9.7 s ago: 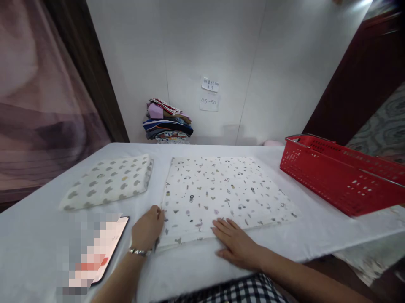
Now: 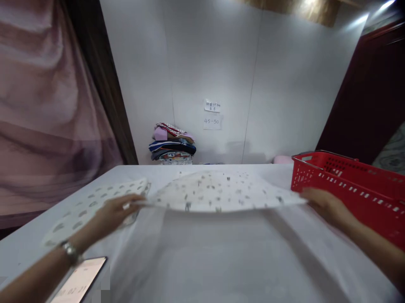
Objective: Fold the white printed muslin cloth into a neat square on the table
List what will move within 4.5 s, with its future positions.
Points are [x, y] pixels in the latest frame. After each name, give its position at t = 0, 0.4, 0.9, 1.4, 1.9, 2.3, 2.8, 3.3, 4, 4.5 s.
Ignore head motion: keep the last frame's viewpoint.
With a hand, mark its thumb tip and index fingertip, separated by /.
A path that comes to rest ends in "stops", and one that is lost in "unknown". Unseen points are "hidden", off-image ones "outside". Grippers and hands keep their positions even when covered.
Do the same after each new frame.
white printed muslin cloth: [218, 193] [223, 224] [224, 227] [236, 224] [251, 214] [251, 214] [267, 218] [265, 218] [262, 220] [263, 223]
left hand: [144, 205]/[144, 201] [133, 296]/[140, 291] [133, 280]/[131, 276] [177, 226]/[177, 227] [298, 249]/[296, 246] [300, 267]/[291, 254] [269, 262]/[269, 257] [249, 276]/[255, 276] [246, 287]/[249, 282] [247, 269]/[240, 262]
right hand: [305, 200]/[300, 199] [330, 274]/[316, 263] [254, 268]/[241, 255] [229, 262]/[222, 244] [295, 240]/[286, 235] [281, 230]/[279, 232] [313, 238]/[301, 227] [323, 255]/[312, 232] [320, 251]/[314, 242] [321, 258]/[319, 257]

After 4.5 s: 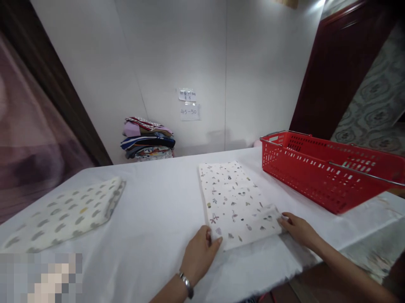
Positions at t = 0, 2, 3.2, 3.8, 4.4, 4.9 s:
white printed muslin cloth: [234, 199] [190, 213] [195, 199] [189, 202] stops
left hand: [218, 239]/[212, 235] [136, 208]/[133, 207] [149, 217]/[141, 212] [189, 235]/[192, 224] [193, 231]/[196, 224] [191, 227]/[193, 222]

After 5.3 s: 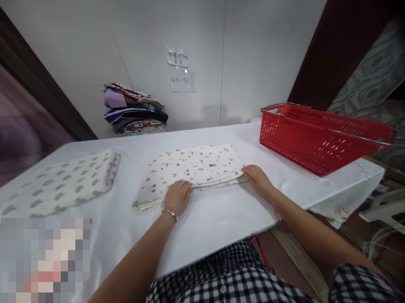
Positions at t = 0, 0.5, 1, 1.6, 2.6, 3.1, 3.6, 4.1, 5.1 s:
white printed muslin cloth: [190, 168] [190, 168] [190, 168] [197, 168] [194, 170] [193, 170] [198, 171] [196, 171] [192, 170]
left hand: [191, 188]/[192, 187] [178, 188]/[181, 186] [176, 195]/[182, 191] [155, 198]/[161, 192] [187, 194]/[188, 190] [182, 196]/[187, 194] [178, 199]/[181, 197] [144, 213]/[142, 203] [143, 209]/[148, 200]
right hand: [245, 174]/[240, 172] [243, 171]/[240, 172] [244, 178]/[239, 178] [249, 180]/[241, 179] [226, 184]/[221, 182] [225, 185]/[221, 185] [227, 187]/[223, 186] [231, 183]/[228, 181] [247, 178]/[238, 174]

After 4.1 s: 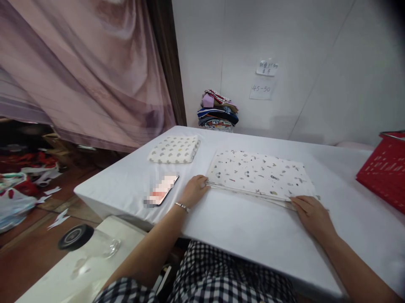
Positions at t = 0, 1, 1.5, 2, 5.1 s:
left hand: [208, 186]/[208, 179] [208, 183]/[211, 179] [201, 186]/[205, 183] [208, 174]/[204, 176] [215, 156]/[214, 163]
right hand: [294, 204]/[289, 200] [319, 210]/[306, 199] [319, 218]/[306, 208] [302, 190]/[306, 192] [303, 172]/[309, 172]

